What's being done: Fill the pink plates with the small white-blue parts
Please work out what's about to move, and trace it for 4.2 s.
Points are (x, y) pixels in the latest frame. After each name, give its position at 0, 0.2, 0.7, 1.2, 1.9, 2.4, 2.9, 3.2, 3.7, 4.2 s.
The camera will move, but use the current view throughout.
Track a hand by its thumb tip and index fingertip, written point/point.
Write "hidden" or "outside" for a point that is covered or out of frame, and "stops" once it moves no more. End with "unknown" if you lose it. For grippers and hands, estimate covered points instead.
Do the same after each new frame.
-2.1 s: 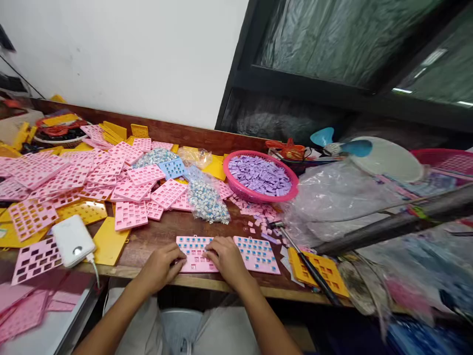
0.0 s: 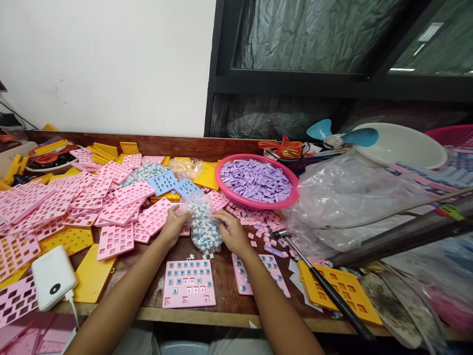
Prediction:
clear bag of white-blue parts: (202, 225) (204, 230) (201, 224) (198, 224) (197, 217) stops
left hand: (193, 211)/(183, 203) (192, 217)/(191, 213) (192, 216)/(184, 199) (189, 210)/(181, 204) (193, 223)/(191, 214) (191, 248)/(193, 252) (172, 267)/(177, 266) (174, 288)/(178, 293) (178, 287)/(189, 277) (180, 283)/(186, 282)
right hand: (220, 224)/(209, 218) (219, 222)/(212, 215) (217, 224)/(216, 204) (214, 219)/(214, 214) (231, 218)/(230, 216) (233, 241)/(233, 239) (228, 253)/(227, 250) (189, 286)/(187, 284) stops

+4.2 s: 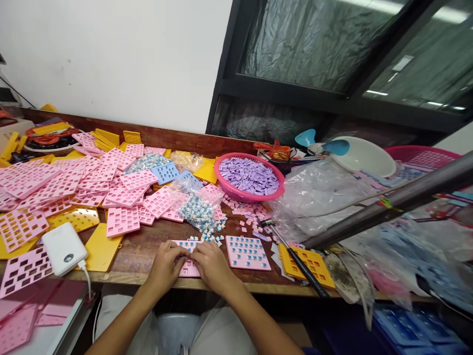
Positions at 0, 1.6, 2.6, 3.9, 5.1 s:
left hand: (185, 256)/(189, 256) (190, 238)/(197, 241) (166, 278)/(176, 270) (168, 269)/(172, 273) (168, 269)/(171, 274)
right hand: (193, 257)/(190, 258) (206, 260)/(205, 261) (198, 264)/(199, 267) (211, 266)/(208, 262) (207, 270)/(204, 276)

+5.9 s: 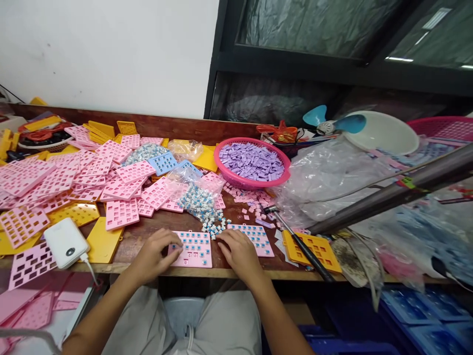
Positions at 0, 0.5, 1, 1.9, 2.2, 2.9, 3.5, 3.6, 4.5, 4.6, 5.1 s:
left hand: (180, 248)/(182, 247) (202, 229)/(205, 229) (186, 250)/(198, 242) (190, 263)/(191, 263) (188, 262)/(193, 263) (183, 265)/(189, 260) (166, 282)/(172, 263) (166, 280)/(170, 259) (180, 275)/(176, 244) (180, 275)/(176, 244) (179, 267)/(180, 232)
right hand: (220, 241)/(215, 239) (215, 239)/(215, 238) (204, 251)/(205, 250) (195, 253)/(195, 256) (195, 253)/(194, 255) (204, 238)/(202, 240) (203, 226)/(202, 227) (204, 226)/(202, 227) (183, 254)/(178, 256) (183, 254)/(178, 256) (195, 262)/(191, 254)

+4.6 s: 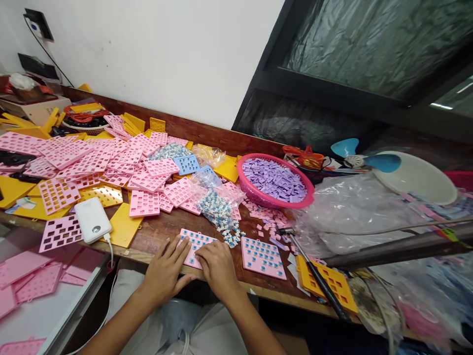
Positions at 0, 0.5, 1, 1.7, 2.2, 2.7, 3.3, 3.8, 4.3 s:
pink plate with square holes: (196, 250) (197, 250) (258, 252) (274, 255) stops
pink plate with square holes: (180, 191) (180, 191) (180, 191) (179, 192) (176, 194) (185, 234) (196, 242) (206, 250) (204, 247)
left hand: (193, 276)/(194, 244) (193, 267)/(199, 233) (263, 275)/(257, 240) (195, 204)/(192, 187) (188, 202)/(178, 186) (188, 249)/(183, 229) (207, 257)/(196, 248) (222, 233)/(220, 230) (204, 222)/(206, 223)
right hand: (198, 255)/(194, 256) (211, 266)/(208, 257) (311, 293)/(310, 286) (283, 280)/(287, 272) (210, 219)/(211, 207) (233, 206)/(226, 200) (237, 235)/(234, 233) (231, 232)/(228, 230) (231, 234)/(226, 231)

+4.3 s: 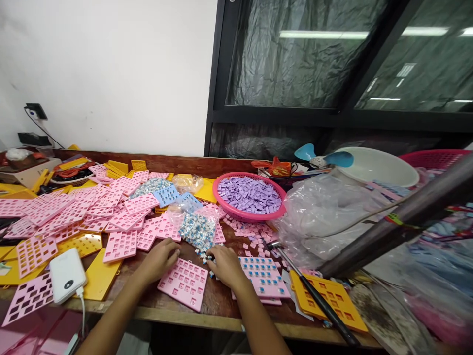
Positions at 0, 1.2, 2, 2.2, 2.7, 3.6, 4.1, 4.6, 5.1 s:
pink plate with square holes: (184, 282) (190, 285) (185, 292) (185, 289) (189, 291) (189, 291) (187, 293) (185, 297) (188, 293)
left hand: (180, 253)/(184, 254) (177, 272)/(178, 267) (174, 274)/(181, 270) (172, 274)/(178, 270) (177, 260)/(182, 259) (180, 267)/(188, 263) (186, 273)/(188, 271) stops
right hand: (213, 261)/(208, 258) (183, 270)/(176, 265) (180, 278)/(176, 271) (188, 272)/(183, 266) (200, 258)/(201, 255) (199, 260)/(194, 255) (193, 272)/(190, 265) (189, 275)/(187, 269) (193, 275)/(185, 270)

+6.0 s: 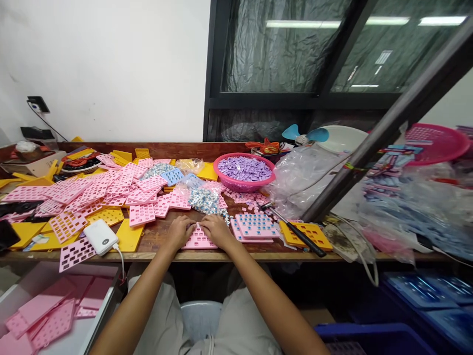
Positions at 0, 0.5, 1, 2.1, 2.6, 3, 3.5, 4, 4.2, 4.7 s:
left hand: (196, 225)/(197, 224) (206, 223)/(214, 224) (209, 218)/(212, 219) (182, 229)/(183, 233) (183, 231)/(184, 233) (184, 231)/(183, 232) (210, 220)/(211, 223) (196, 220)/(200, 215) (185, 234)/(188, 230) (185, 233)/(189, 234)
right hand: (202, 227)/(197, 227) (217, 226)/(211, 219) (215, 222)/(213, 219) (198, 225)/(198, 227) (199, 229)/(199, 229) (217, 226)/(209, 216) (213, 223)/(211, 218) (211, 225)/(208, 221) (209, 228)/(205, 225) (208, 228)/(204, 227)

